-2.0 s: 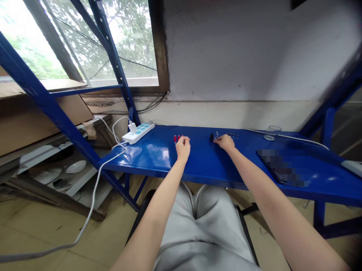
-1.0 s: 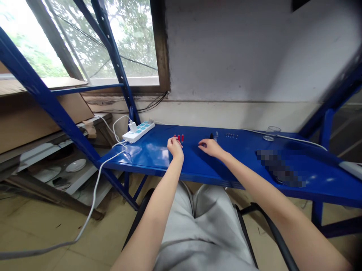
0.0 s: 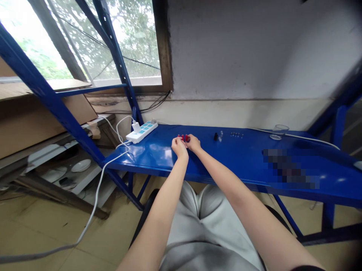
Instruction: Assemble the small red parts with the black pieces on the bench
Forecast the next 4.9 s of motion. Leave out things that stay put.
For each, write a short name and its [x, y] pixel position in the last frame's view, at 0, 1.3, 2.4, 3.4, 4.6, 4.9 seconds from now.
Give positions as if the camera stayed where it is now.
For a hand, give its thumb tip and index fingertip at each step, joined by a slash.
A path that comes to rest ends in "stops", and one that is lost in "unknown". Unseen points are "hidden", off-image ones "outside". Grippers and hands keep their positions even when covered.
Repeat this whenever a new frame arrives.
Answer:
small red cylindrical part: [187, 139] [203, 141] [200, 139] [203, 142] [219, 140] [218, 140]
left hand: [178, 138]/[182, 139] [205, 141]/[203, 140] [196, 135]/[198, 141] [203, 139]/[203, 141] stops
right hand: [185, 142]/[186, 140] [209, 141]/[202, 138] [212, 136]/[211, 145] [201, 146]/[203, 148] [217, 142]/[217, 143] [217, 142]/[217, 144]

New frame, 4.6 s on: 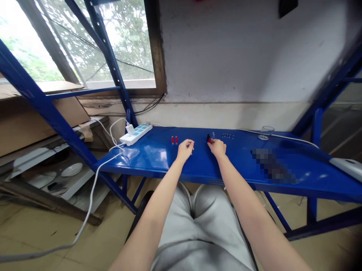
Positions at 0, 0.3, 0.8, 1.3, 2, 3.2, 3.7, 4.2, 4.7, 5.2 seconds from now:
small red cylindrical part: [176, 140] [176, 140] [176, 140] [176, 140] [176, 140] hidden [195, 141] [196, 143] [193, 140] [196, 144]
left hand: [194, 143]/[195, 143] [194, 143]/[195, 143] [194, 143]/[195, 144] [193, 144]/[195, 145] [172, 138]/[172, 134] [181, 140]/[182, 139] [191, 141]/[193, 139] [193, 142]/[195, 140] [189, 138]/[192, 138] [195, 141]/[195, 142]
right hand: [209, 143]/[210, 144] [209, 143]/[209, 145] [214, 144]/[213, 144] [212, 143]/[213, 145] [212, 144]/[214, 144] [203, 141]/[201, 140] stops

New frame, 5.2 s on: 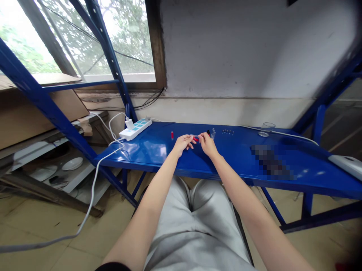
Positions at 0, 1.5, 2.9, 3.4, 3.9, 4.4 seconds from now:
small red cylindrical part: [195, 140] [208, 138] stops
small red cylindrical part: [173, 135] [173, 135] [173, 135] [172, 135] [173, 132] [180, 131]
left hand: [194, 137]/[194, 138] [194, 141]/[194, 143] [166, 132]/[164, 133] [169, 132]/[169, 131] [178, 133]/[172, 130] [183, 130]/[183, 130]
right hand: [200, 136]/[198, 138] [208, 141]/[209, 142] [212, 142]/[213, 144] [210, 141]/[215, 142] [215, 134]/[218, 133] [199, 138]/[199, 139]

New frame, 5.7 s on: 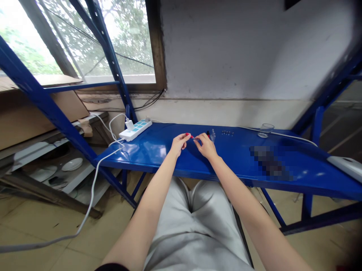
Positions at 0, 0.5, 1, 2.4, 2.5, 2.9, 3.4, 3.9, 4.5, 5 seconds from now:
small red cylindrical part: [187, 135] [187, 135] [205, 142] [205, 138] [205, 138] [206, 138] [206, 140] [205, 139] [206, 140] [202, 139]
left hand: [191, 135]/[190, 135] [187, 133]/[187, 134] [210, 142]/[208, 142] [205, 139]/[206, 137] [205, 138]/[206, 137] [204, 138]/[205, 135] [203, 137]/[206, 135] [203, 137]/[205, 134] [204, 139]/[206, 137] [201, 136]/[200, 135]
right hand: [195, 140]/[194, 139] [204, 142]/[203, 141] [213, 144]/[213, 145] [209, 145]/[209, 146] [208, 146]/[209, 146] [208, 146]/[208, 146] [207, 146]/[207, 147] [206, 146]/[207, 146] [205, 143]/[205, 144] [203, 141]/[203, 142]

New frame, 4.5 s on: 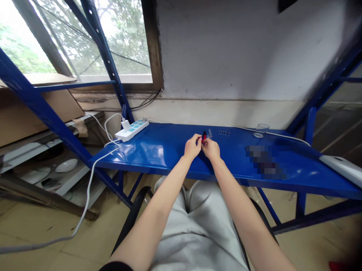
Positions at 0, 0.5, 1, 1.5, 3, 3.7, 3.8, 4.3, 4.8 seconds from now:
small red cylindrical part: [203, 141] [198, 139] [198, 136] [185, 134] [172, 136] stops
left hand: [200, 139]/[203, 137] [197, 137]/[196, 135] [201, 139]/[200, 140] [188, 139]/[186, 139] [201, 144]/[202, 136] [201, 142]/[200, 142] [199, 141]/[199, 140] [196, 139]/[196, 139] [198, 139]/[200, 137]
right hand: [201, 143]/[202, 144] [199, 141]/[200, 143] [202, 140]/[201, 142] [194, 143]/[192, 140] [210, 145]/[211, 144] [210, 144]/[210, 143] [209, 143]/[210, 143] [207, 144]/[206, 145] [204, 143]/[204, 144]

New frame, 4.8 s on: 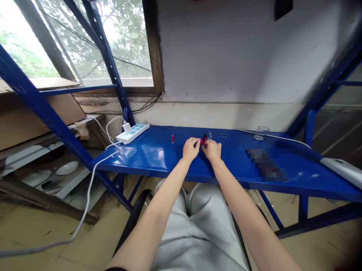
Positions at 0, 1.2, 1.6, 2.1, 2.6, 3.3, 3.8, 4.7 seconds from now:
small red cylindrical part: [203, 143] [201, 141] [177, 136] stops
left hand: [199, 141]/[201, 139] [199, 138]/[199, 139] [178, 133]/[178, 133] [177, 137]/[176, 136] [176, 136]/[175, 136] [176, 137]/[175, 136] [189, 133]/[191, 131] [203, 142]/[205, 138]
right hand: [205, 145]/[205, 147] [201, 144]/[201, 144] [199, 144]/[198, 141] [199, 145]/[198, 142] [199, 145]/[198, 143] [199, 144]/[198, 143] [206, 145]/[205, 145] [210, 146]/[208, 145]

